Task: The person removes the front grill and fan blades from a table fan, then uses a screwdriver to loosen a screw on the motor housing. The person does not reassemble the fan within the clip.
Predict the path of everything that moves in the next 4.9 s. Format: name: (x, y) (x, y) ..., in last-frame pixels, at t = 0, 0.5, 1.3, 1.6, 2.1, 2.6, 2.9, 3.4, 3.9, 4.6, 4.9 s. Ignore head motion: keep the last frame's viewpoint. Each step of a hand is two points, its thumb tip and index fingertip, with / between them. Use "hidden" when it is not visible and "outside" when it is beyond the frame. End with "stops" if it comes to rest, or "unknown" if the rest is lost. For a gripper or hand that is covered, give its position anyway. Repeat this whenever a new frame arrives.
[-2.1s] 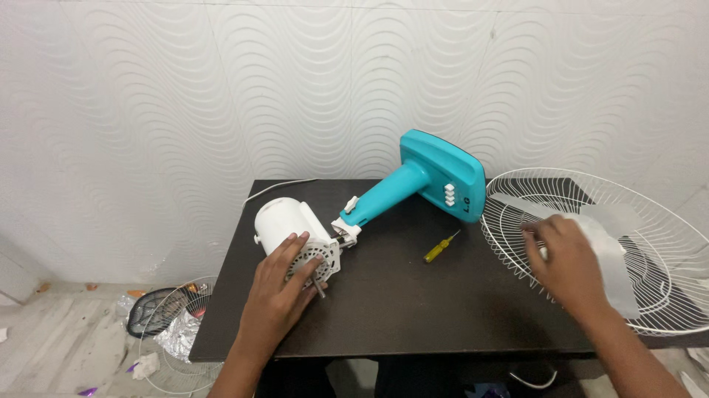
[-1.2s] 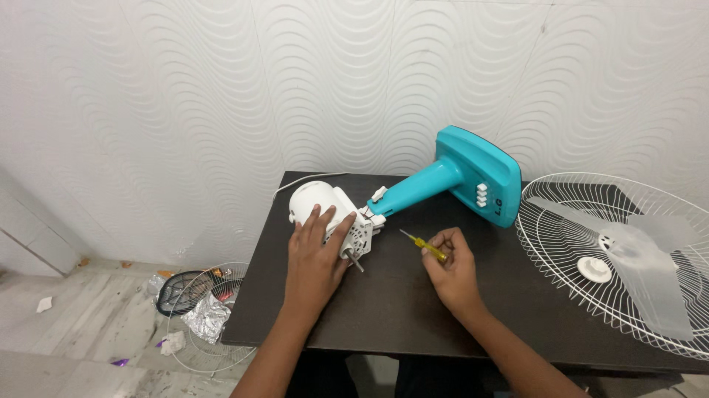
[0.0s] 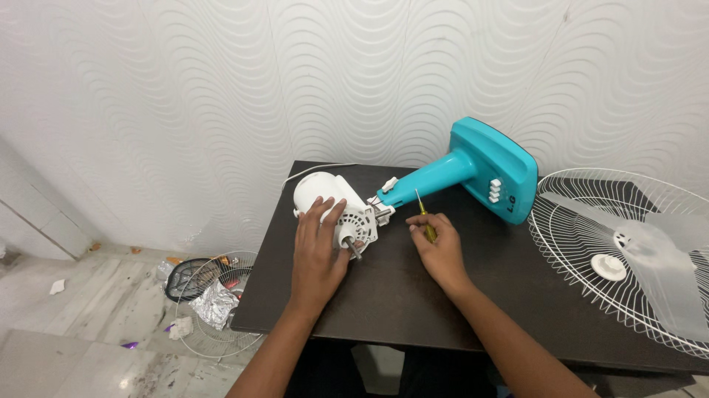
yellow screwdriver: (424, 216) (413, 186) (424, 196) (399, 240) (390, 250) (391, 252) (394, 255) (393, 256) (395, 255) stops
left hand: (351, 245)/(342, 202) (352, 248)/(344, 208) (352, 246)/(345, 208) (357, 241)/(344, 201) (363, 242)/(347, 202) (366, 247)/(349, 208) (370, 249)/(350, 209) (371, 251)/(348, 209) (374, 252)/(347, 211) (373, 253)/(349, 212) (367, 254)/(348, 211)
right hand: (414, 227)/(409, 223) (403, 217)/(401, 184) (410, 208)/(406, 194) (400, 251)/(395, 241) (390, 250)/(384, 246) (386, 257)/(387, 249) (388, 258)/(389, 249) (387, 257)/(387, 249) (390, 254)/(391, 248) (393, 252)/(392, 244) (393, 253)/(393, 243)

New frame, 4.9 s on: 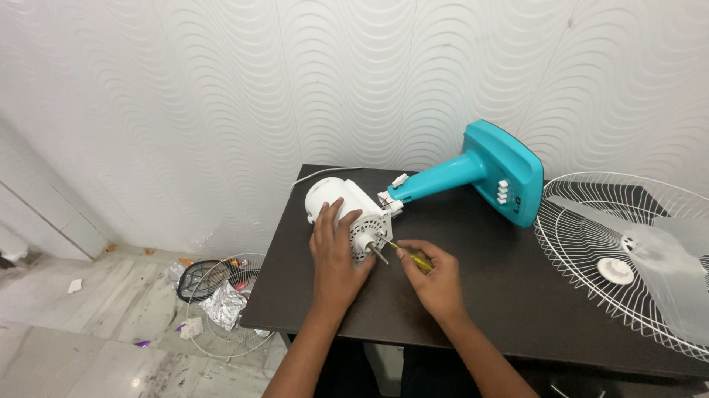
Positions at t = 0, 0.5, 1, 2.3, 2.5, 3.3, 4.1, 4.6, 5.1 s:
yellow screwdriver: (407, 254) (407, 252) (405, 253) (393, 243) stops
left hand: (374, 253)/(356, 211) (373, 254)/(357, 212) (373, 254)/(357, 212) (378, 252)/(361, 210) (378, 251)/(361, 209) (376, 250)/(361, 209) (374, 253)/(358, 211) (374, 253)/(357, 210) (385, 263)/(377, 239)

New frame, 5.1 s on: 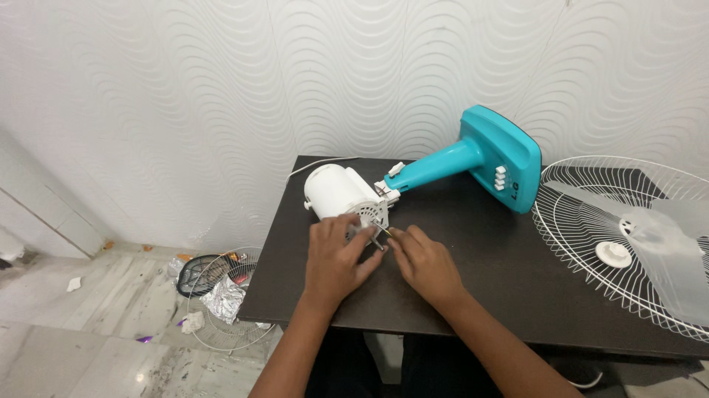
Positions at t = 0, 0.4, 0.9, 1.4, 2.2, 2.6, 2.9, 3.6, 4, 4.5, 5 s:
yellow screwdriver: (390, 233) (395, 240) (399, 242) (409, 235) (409, 240) (406, 238) (404, 234) (405, 237) stops
left hand: (381, 251)/(372, 227) (386, 252)/(376, 240) (387, 262)/(395, 271) (404, 228)/(407, 235) (400, 228)/(403, 239) (397, 231)/(409, 227) (404, 231)/(411, 237) (400, 235)/(410, 231) stops
right hand: (390, 245)/(391, 231) (392, 247)/(387, 229) (393, 246)/(394, 237) (414, 247)/(406, 220) (416, 253)/(416, 237) (421, 249)/(422, 239) (419, 252)/(420, 237) (423, 251)/(428, 236) (419, 256)/(423, 244) (422, 255)/(426, 241) (421, 257)/(426, 240)

